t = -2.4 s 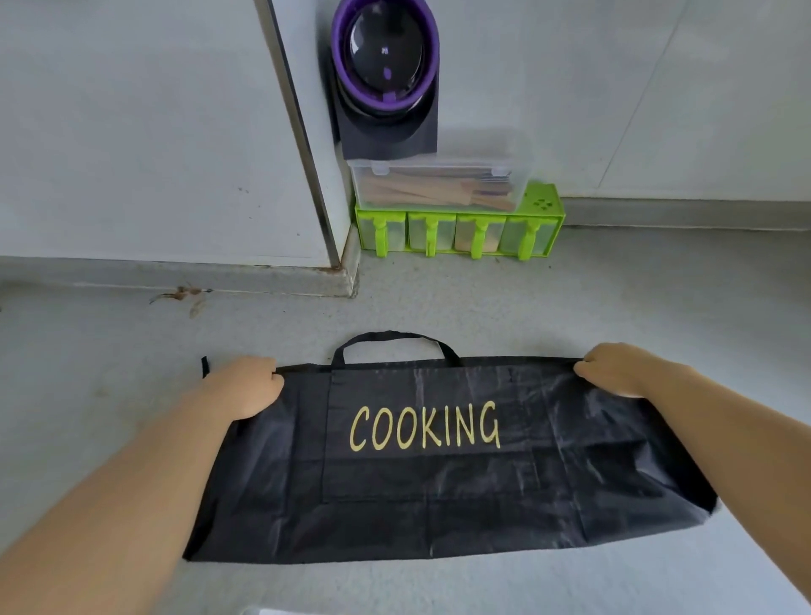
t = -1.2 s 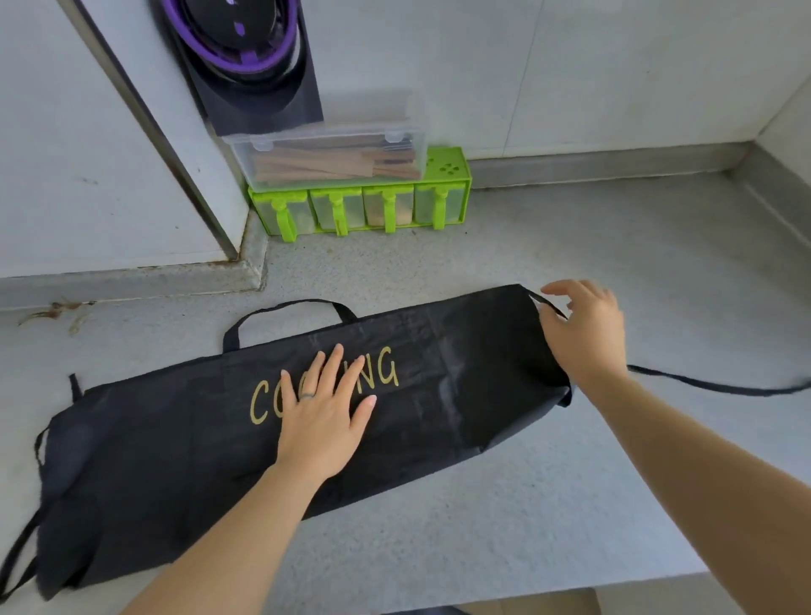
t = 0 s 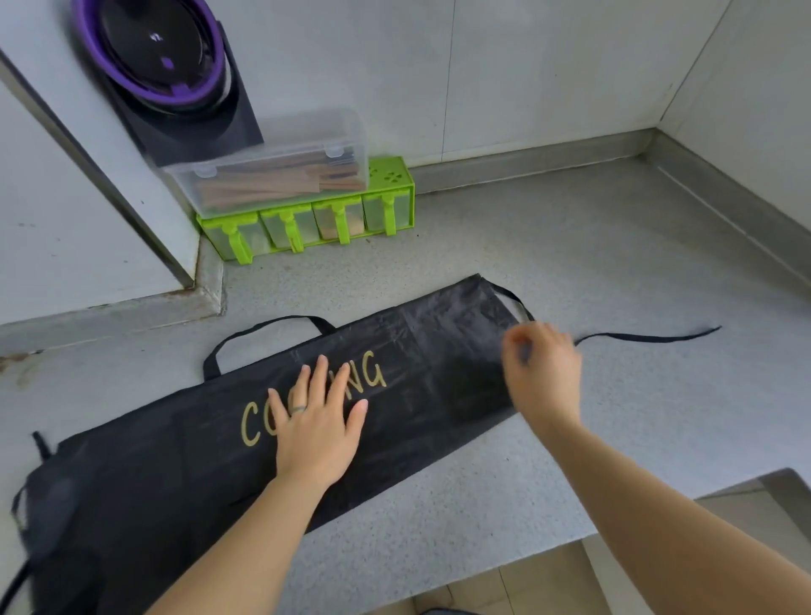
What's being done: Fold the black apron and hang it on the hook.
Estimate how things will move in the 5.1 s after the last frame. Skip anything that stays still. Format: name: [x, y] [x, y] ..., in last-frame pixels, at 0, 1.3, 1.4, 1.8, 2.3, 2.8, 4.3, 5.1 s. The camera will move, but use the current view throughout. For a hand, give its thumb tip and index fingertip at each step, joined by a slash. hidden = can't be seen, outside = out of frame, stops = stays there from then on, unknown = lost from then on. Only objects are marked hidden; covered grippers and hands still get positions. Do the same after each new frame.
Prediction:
black apron: [298, 437] [373, 439] [371, 439] [368, 437] [368, 435] [355, 439] [317, 450] [305, 474]
left hand: [362, 395]/[342, 358] [126, 565]/[123, 564] [122, 562]/[126, 566] [81, 572]/[88, 577] outside outside [262, 556]/[265, 476] [207, 543]/[194, 572]
right hand: [510, 339]/[507, 336] [266, 499]/[277, 427] [266, 501]/[277, 427] [265, 499]/[277, 428] [271, 467]/[271, 417] [241, 486]/[243, 430] [359, 524]/[304, 465] [397, 474]/[384, 483]

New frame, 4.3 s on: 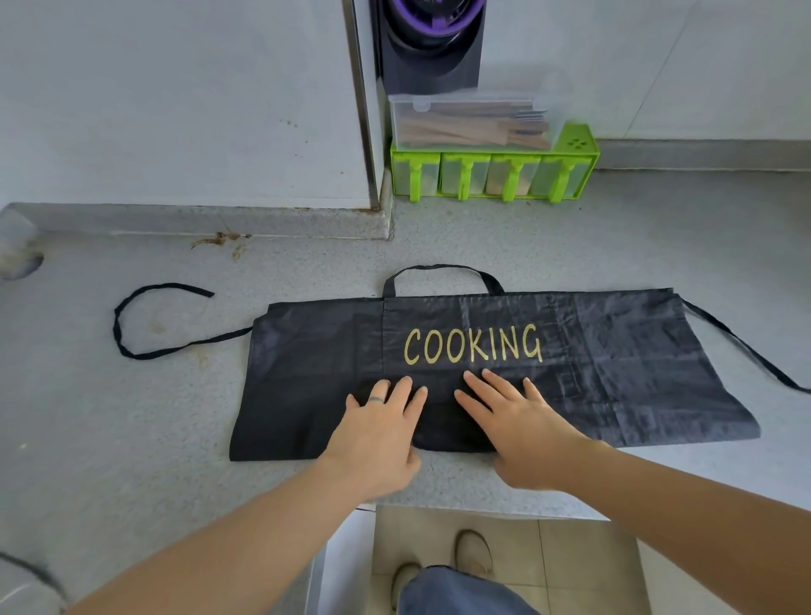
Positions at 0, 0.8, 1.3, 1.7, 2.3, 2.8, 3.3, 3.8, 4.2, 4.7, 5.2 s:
black apron: [471, 370] [467, 384] [478, 391] [479, 386] [475, 381] [477, 374] [474, 375] [473, 368] [472, 364] [469, 369] [463, 363]
left hand: [413, 440]/[423, 378] [385, 410]/[373, 428] [393, 355]/[384, 362] [369, 366]/[373, 355] [450, 392]/[444, 363] [451, 378]/[439, 358] [452, 380]/[441, 356] [460, 401]/[455, 352] [410, 395]/[439, 346] [378, 369]/[383, 366] [358, 360]/[359, 357]
right hand: [497, 443]/[457, 379] [550, 409]/[526, 416] [558, 373]/[559, 371] [556, 348]/[578, 370] [542, 338]/[557, 349] [549, 335]/[553, 324] [611, 376]/[602, 333] [484, 434]/[469, 378] [478, 416]/[466, 373] [535, 362]/[525, 363] [524, 342]/[528, 346]

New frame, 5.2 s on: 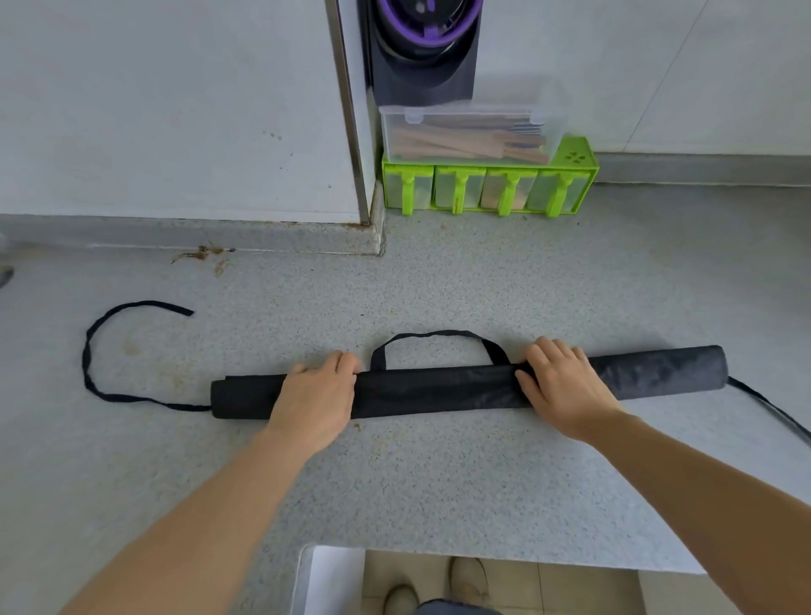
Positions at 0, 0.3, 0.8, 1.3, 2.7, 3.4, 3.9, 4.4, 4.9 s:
black apron: [456, 389] [458, 387] [474, 387] [470, 385] outside [398, 11] [438, 43] [488, 25] [485, 67]
left hand: [345, 385]/[346, 382] [352, 386]/[365, 363] [464, 378]/[449, 373] [463, 367]/[459, 366] unknown
right hand: [520, 369]/[525, 370] [519, 369]/[523, 368] [523, 373]/[503, 358] [496, 376]/[473, 368] unknown

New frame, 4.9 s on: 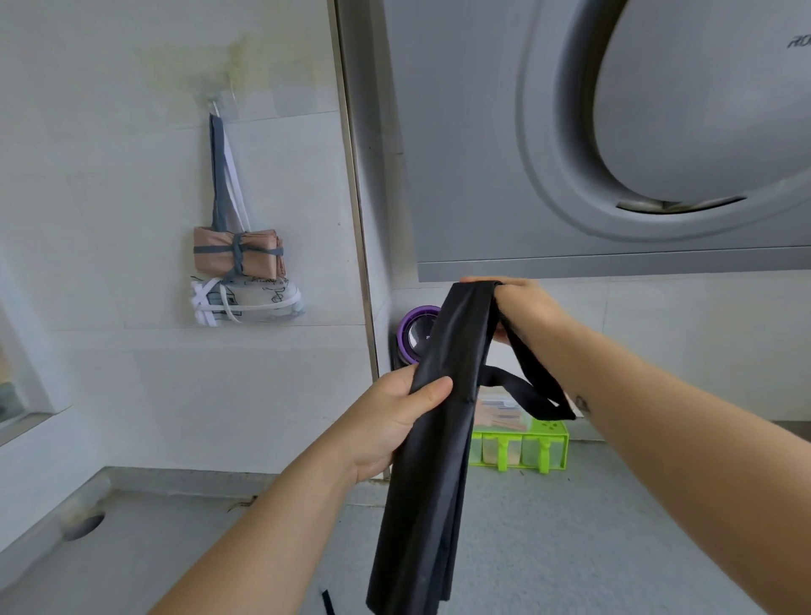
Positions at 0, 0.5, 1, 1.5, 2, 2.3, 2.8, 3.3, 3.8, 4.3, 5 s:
black apron: [433, 437] [434, 434] [445, 409] [467, 395] [475, 395] [471, 382] [461, 352] [405, 264] [396, 271] [432, 291] [407, 276]
left hand: [452, 382]/[463, 377] [440, 359]/[448, 346] [443, 398]/[461, 359] [452, 420]/[478, 418] [461, 391]/[482, 405] [456, 384]/[469, 400] [459, 376]/[466, 358] [412, 276]/[424, 268] [403, 278]/[414, 272] [425, 305]/[426, 282] [412, 301]/[419, 277]
right hand: [480, 301]/[454, 287] [421, 357]/[411, 369] [459, 356]/[438, 356] [484, 352]/[464, 330] [466, 347]/[461, 313] [515, 312]/[467, 326] [458, 315]/[451, 309] [455, 309]/[447, 325] [437, 347]/[427, 359] [461, 241]/[436, 274] [441, 347]/[434, 367]

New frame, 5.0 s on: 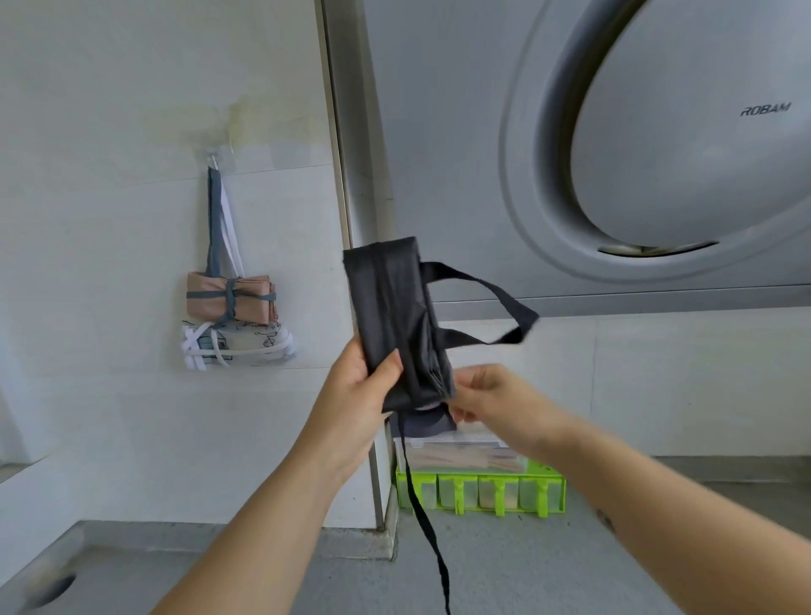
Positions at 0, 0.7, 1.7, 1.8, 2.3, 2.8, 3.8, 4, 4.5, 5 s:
black apron: [398, 325] [407, 347] [439, 379] [437, 377] [397, 349] [405, 363] [441, 392] [437, 400] [494, 471] [473, 482]
left hand: [403, 350]/[410, 326] [403, 368]/[414, 350] [449, 397]/[447, 362] [445, 394]/[446, 357] [403, 369]/[410, 345] [406, 385]/[419, 360] [423, 405]/[430, 366] [425, 411]/[421, 384] [454, 469]/[471, 440] [448, 480]/[474, 446]
right hand: [433, 395]/[426, 416] [405, 395]/[396, 410] [418, 367]/[429, 356] [426, 362]/[438, 353] [397, 460]/[409, 454] [428, 428]/[423, 468] [489, 375]/[472, 380] [486, 359]/[468, 369] [483, 374]/[453, 377] [449, 367]/[427, 339]

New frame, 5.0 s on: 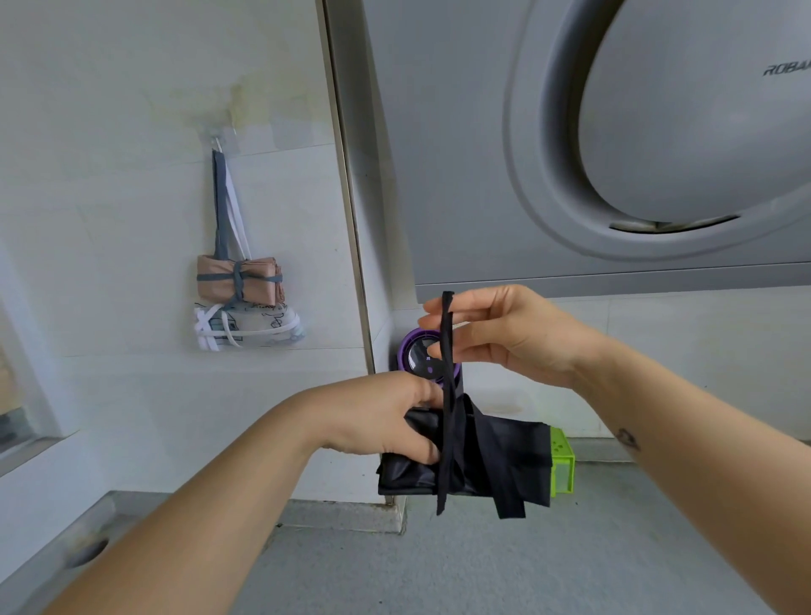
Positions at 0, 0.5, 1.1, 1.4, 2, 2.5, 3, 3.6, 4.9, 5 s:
black apron: [469, 457] [454, 441] [432, 432] [456, 441] [393, 358] [406, 360] [463, 404] [407, 358] [422, 359] [431, 358]
left hand: [445, 455]/[472, 423] [435, 442]/[453, 418] [410, 433]/[422, 409] [426, 436]/[438, 419] [371, 370]/[379, 357] [394, 372]/[404, 358] [423, 408]/[432, 387] [389, 378]/[398, 366] [407, 375]/[410, 352] [418, 374]/[417, 353]
right hand: [447, 345]/[425, 317] [438, 398]/[419, 293] [443, 360]/[408, 323] [443, 332]/[422, 318] [404, 402]/[399, 442] [395, 353]/[399, 385] [449, 374]/[432, 372] [421, 393]/[417, 392] [418, 375]/[430, 401] [419, 368]/[422, 388]

